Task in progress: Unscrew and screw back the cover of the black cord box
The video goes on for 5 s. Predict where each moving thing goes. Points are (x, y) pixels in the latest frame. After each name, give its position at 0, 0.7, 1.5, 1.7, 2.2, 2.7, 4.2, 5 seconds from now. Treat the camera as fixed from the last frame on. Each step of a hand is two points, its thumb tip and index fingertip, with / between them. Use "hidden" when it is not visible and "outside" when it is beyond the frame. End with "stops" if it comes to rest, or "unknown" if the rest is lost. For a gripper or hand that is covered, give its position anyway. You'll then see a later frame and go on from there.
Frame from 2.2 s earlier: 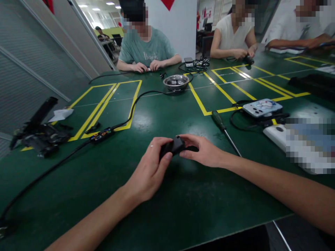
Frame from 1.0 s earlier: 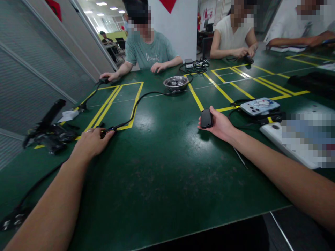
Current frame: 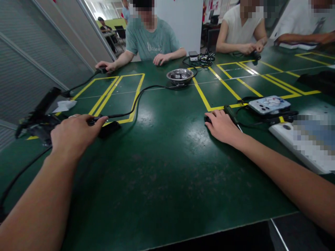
black box bottom shell: (110, 130) (97, 133) (178, 141) (178, 154) (177, 157) stops
black power cord with circuit board: (92, 121) (87, 119) (118, 123) (131, 122) (175, 143) (178, 149) (177, 150) (177, 151)
left hand: (109, 121)/(94, 122) (95, 116)/(83, 120) (128, 125)/(119, 119) (138, 125)/(130, 119) (173, 154)/(171, 141) (175, 164)/(178, 145) (173, 164)/(178, 147) (162, 156)/(162, 157)
right hand: (206, 123)/(205, 114) (111, 134)/(107, 138) (185, 150)/(179, 146) (184, 163)/(180, 158) (192, 146)/(188, 137) (192, 150)/(188, 146) (194, 150)/(191, 150) (201, 132)/(201, 125)

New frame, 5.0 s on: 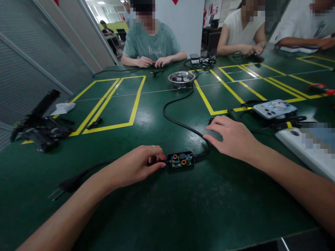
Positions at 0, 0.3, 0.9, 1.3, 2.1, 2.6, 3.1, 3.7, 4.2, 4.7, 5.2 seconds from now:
black box top cover: (214, 123) (215, 126) (215, 128) (214, 124) (200, 142) (198, 144) (191, 149) (181, 159) (175, 159) (180, 158) (186, 159)
left hand: (165, 164)/(164, 165) (166, 164)/(165, 166) (166, 164)/(165, 165) (167, 164)/(165, 165) (166, 164)/(165, 164) (166, 163)/(166, 165) (167, 164)/(166, 165) (166, 165)/(165, 166) (174, 171)/(176, 147) (177, 169)/(182, 149) (178, 178)/(183, 154)
right hand: (206, 138)/(205, 131) (215, 132)/(214, 118) (217, 132)/(213, 118) (216, 130)/(211, 113) (202, 152)/(195, 131) (200, 156)/(192, 129) (197, 163)/(186, 136) (192, 168)/(182, 151) (189, 169)/(180, 151) (189, 163)/(183, 149) (216, 122)/(218, 114)

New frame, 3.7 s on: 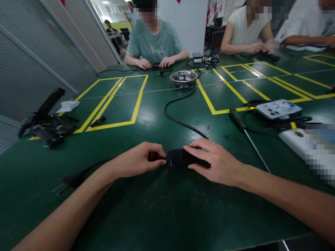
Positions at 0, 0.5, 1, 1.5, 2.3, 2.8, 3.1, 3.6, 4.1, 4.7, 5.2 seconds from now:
green-handled screwdriver: (244, 129) (244, 129) (244, 129) (243, 122) (241, 114) (284, 89) (272, 113) (261, 118) (269, 116) (265, 120) (261, 123)
small black screw: (209, 127) (209, 127) (209, 127) (209, 127) (209, 127) (209, 127) (209, 127) (209, 128) (204, 132) (194, 147) (192, 148)
left hand: (167, 163)/(165, 164) (174, 170)/(177, 146) (177, 167)/(183, 148) (179, 176)/(184, 152) (184, 170)/(192, 150) (182, 168)/(191, 152) stops
right hand: (192, 167)/(182, 150) (189, 168)/(181, 150) (190, 162)/(184, 148) (217, 121)/(219, 113) (237, 115)/(245, 116) (305, 63)/(293, 68) (261, 105)/(286, 86) (243, 118)/(250, 104) (274, 102)/(277, 96) (271, 107)/(267, 102) (269, 111)/(264, 106)

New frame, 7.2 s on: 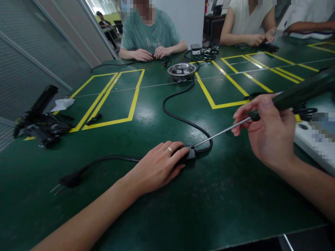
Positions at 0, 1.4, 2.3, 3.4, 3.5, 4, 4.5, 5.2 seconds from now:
green-handled screwdriver: (255, 116) (254, 110) (253, 109) (254, 114) (253, 113) (252, 108) (295, 97) (287, 101)
left hand: (182, 164)/(190, 151) (182, 164)/(190, 150) (182, 164)/(191, 150) (183, 164)/(191, 150) (182, 164)/(191, 150) (181, 164)/(191, 149) (182, 165)/(187, 147) (174, 165)/(175, 148)
right hand: (261, 102)/(255, 104) (249, 105)/(246, 106) (247, 107)/(245, 105) (254, 103)/(251, 103) (258, 108)/(254, 97) (250, 99)/(250, 103) (295, 79)/(294, 74) (293, 86)/(295, 77)

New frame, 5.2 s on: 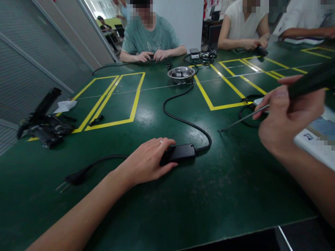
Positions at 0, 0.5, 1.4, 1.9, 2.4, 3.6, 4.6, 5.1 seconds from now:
green-handled screwdriver: (275, 102) (248, 111) (225, 121) (223, 122) (223, 123) (223, 124) (225, 127) (223, 125)
small black screw: (219, 132) (186, 146) (172, 152) stops
left hand: (174, 164)/(175, 147) (172, 153)/(176, 146) (171, 151)/(173, 153) (170, 152)/(172, 154) (173, 156)/(171, 157) (175, 162)/(174, 148) stops
right hand: (279, 89)/(281, 82) (257, 98)/(247, 102) (231, 112)/(224, 118) (229, 113)/(222, 118) (228, 113)/(222, 119) (230, 121)/(222, 114) (227, 120)/(225, 126) (235, 120)/(226, 107)

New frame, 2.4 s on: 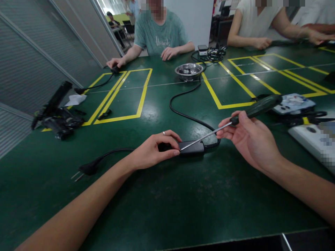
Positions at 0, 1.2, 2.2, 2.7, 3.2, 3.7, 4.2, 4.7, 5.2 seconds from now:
green-handled screwdriver: (234, 121) (236, 122) (238, 126) (236, 123) (237, 126) (236, 122) (234, 121) (234, 122) (228, 120)
left hand: (180, 153)/(178, 154) (181, 159)/(180, 145) stops
right hand: (241, 112)/(233, 118) (244, 119)/(236, 112) (240, 119)/(237, 124) (250, 118)/(240, 104) (248, 114)/(238, 115) (244, 117)/(240, 115) (246, 114)/(244, 110) (244, 113)/(241, 111) (235, 112)/(229, 115)

